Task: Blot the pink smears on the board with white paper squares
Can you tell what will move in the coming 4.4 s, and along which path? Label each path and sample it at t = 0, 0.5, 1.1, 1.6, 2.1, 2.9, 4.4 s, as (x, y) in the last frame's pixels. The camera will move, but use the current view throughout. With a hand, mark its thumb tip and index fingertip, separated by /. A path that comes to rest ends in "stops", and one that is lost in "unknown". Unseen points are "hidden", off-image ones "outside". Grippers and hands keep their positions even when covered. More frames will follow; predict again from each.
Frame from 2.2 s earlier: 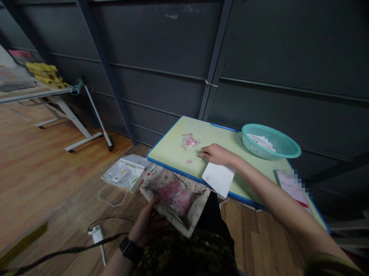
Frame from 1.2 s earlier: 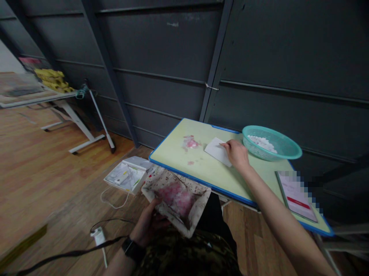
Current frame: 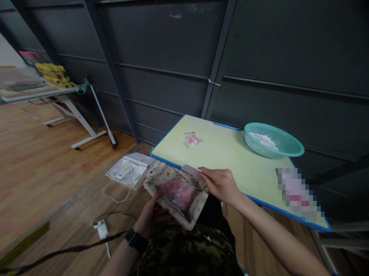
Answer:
white rectangular card: (194, 172) (197, 140) (206, 143) (205, 148) (209, 148) (208, 149) (200, 142)
left hand: (164, 194)/(167, 196) (163, 194)/(164, 196) (163, 194)/(163, 196) (163, 194)/(161, 195) (163, 194)/(162, 196) (161, 193)/(160, 196) (160, 192)/(159, 194)
right hand: (201, 176)/(197, 172) (200, 139)/(198, 137) (205, 139)/(204, 140) (205, 140)/(203, 142) (208, 140)/(207, 142) (207, 141)/(207, 143) (204, 135)/(202, 134)

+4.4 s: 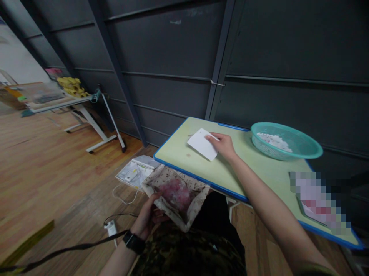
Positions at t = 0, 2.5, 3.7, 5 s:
white rectangular card: (203, 144) (213, 144) (192, 161) (217, 141)
right hand: (206, 137)/(206, 136) (211, 137)/(209, 137) (192, 152)/(191, 150) (218, 136)/(217, 135)

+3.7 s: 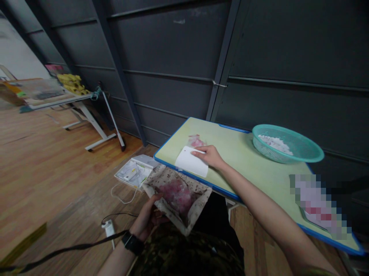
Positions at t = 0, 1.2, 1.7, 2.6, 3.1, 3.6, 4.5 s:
white rectangular card: (193, 162) (218, 142) (216, 146) (209, 146) (210, 146) (210, 149) (200, 147)
right hand: (193, 153)/(191, 151) (219, 137)/(218, 136) (215, 139)/(213, 138) (209, 140)/(208, 138) (209, 140)/(208, 138) (210, 141)/(210, 142) (206, 139)/(204, 137)

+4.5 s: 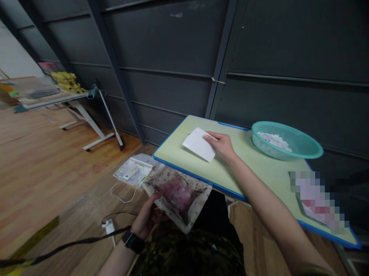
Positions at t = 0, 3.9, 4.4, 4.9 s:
white rectangular card: (199, 145) (211, 143) (214, 140) (209, 141)
right hand: (205, 137)/(203, 134) (217, 141)/(214, 138) (219, 140)/(216, 136) (215, 140)/(213, 136)

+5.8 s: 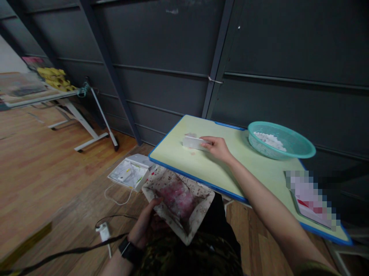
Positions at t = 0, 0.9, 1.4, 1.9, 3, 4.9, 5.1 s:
white rectangular card: (197, 143) (207, 146) (206, 146) (211, 147) (203, 149) (196, 154) (184, 165)
floral fabric basket with pink contents: (178, 201) (178, 201) (178, 201) (178, 201) (175, 200) hidden (201, 220)
right hand: (202, 144)/(198, 140) (212, 144)/(209, 141) (211, 145)/(209, 141) (214, 145)/(212, 141) (207, 148)/(208, 144) (201, 153)/(203, 149) (189, 166)/(191, 160)

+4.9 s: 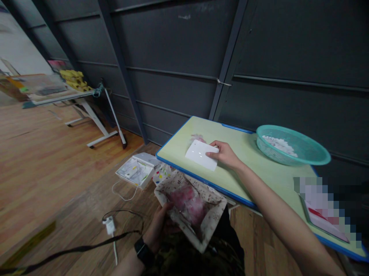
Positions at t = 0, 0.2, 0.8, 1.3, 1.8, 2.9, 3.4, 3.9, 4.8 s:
white rectangular card: (202, 155) (190, 164) (216, 141) (215, 143) (223, 140) (212, 143) (205, 144) (212, 146) (202, 151)
floral fabric basket with pink contents: hidden (205, 220) (222, 236) (216, 229) (201, 219) (200, 219) (200, 218) (192, 208) (183, 196)
right hand: (207, 154)/(210, 150) (195, 165)/(197, 160) (222, 138)/(224, 140) (220, 141)/(223, 144) (228, 137)/(230, 139) (217, 142)/(220, 144) (212, 144)/(215, 147) (218, 145)/(223, 147) (208, 151)/(207, 150)

